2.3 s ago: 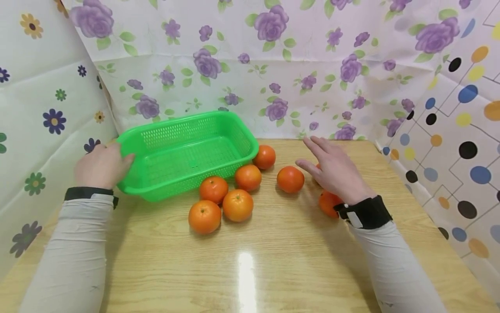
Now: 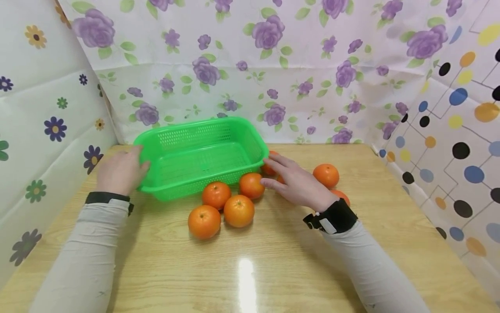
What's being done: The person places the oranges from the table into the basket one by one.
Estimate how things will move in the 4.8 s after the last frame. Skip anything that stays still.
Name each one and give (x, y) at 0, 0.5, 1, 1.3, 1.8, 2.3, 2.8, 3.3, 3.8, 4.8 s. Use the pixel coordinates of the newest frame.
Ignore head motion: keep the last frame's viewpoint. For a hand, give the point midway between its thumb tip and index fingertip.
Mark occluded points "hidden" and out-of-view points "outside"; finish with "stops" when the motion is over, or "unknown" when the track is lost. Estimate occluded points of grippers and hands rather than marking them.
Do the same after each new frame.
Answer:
green plastic basket: (201, 158) (207, 156) (223, 155) (229, 155) (238, 153) (241, 153) (246, 150) stops
reddish orange: (287, 184) (287, 184) (287, 184) (290, 189) (280, 199) (208, 275) stops
dark orange: (270, 163) (276, 167) (295, 163) (300, 168) hidden hidden hidden hidden hidden hidden
left hand: (145, 154) (153, 152) (168, 148) (175, 147) (187, 145) (193, 145) (200, 146) stops
right hand: (259, 169) (261, 170) (265, 170) (265, 173) (270, 171) (274, 169) stops

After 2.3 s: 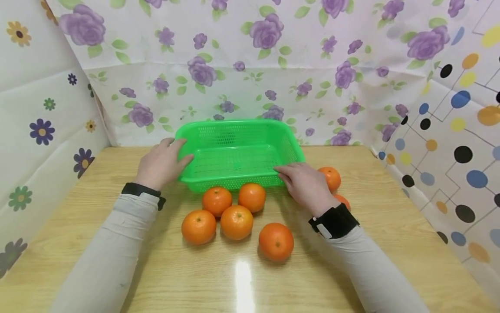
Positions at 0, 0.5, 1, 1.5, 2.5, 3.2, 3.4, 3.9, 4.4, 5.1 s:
left hand: (189, 148) (196, 149) (195, 152) (195, 152) (194, 152) (213, 160) (224, 168) (244, 207) (247, 229) (241, 226)

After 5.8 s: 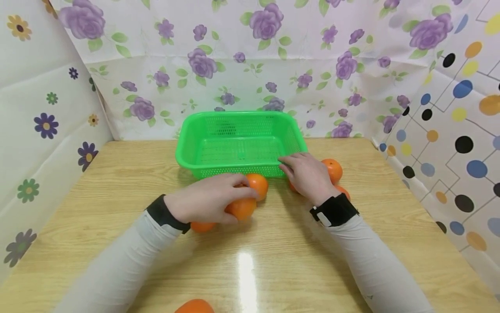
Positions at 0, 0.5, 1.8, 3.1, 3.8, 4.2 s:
orange: (241, 203) (221, 155) (209, 150) (209, 156) stops
left hand: (244, 209) (226, 158) (215, 150) (215, 156) (211, 148) (201, 147)

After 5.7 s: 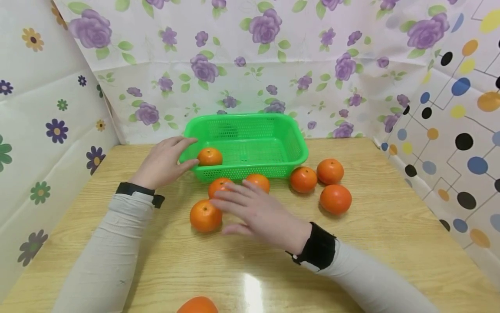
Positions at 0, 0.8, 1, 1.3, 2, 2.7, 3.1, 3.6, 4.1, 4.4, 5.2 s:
reddish orange: (198, 308) (198, 308) (198, 308) (198, 308) outside (204, 260) (221, 195) (232, 161) (239, 146) (240, 145) (238, 154)
right hand: (216, 215) (197, 298) (195, 310) outside outside (204, 254) (220, 196) (229, 160) (236, 144) (236, 144) (235, 151)

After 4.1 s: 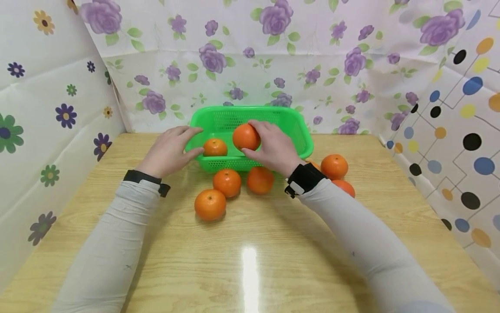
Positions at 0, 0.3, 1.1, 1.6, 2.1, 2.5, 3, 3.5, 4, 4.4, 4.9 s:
reddish orange: (247, 138) (247, 138) (245, 147) (243, 151) stops
right hand: (243, 137) (242, 136) (241, 144) (239, 147) (238, 147) (240, 145) (242, 142) (244, 142) (262, 141) (277, 147) (283, 151)

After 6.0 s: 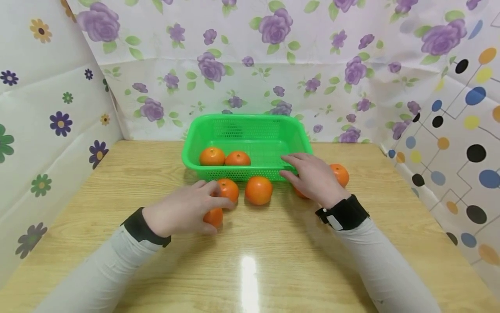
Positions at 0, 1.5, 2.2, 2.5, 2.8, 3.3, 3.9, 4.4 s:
orange: (207, 217) (211, 201) (209, 141) (210, 133) (213, 132) (215, 136) (216, 140) (217, 144)
left hand: (222, 219) (218, 200) (215, 139) (216, 131) (218, 132) (220, 134) (221, 139) (222, 141)

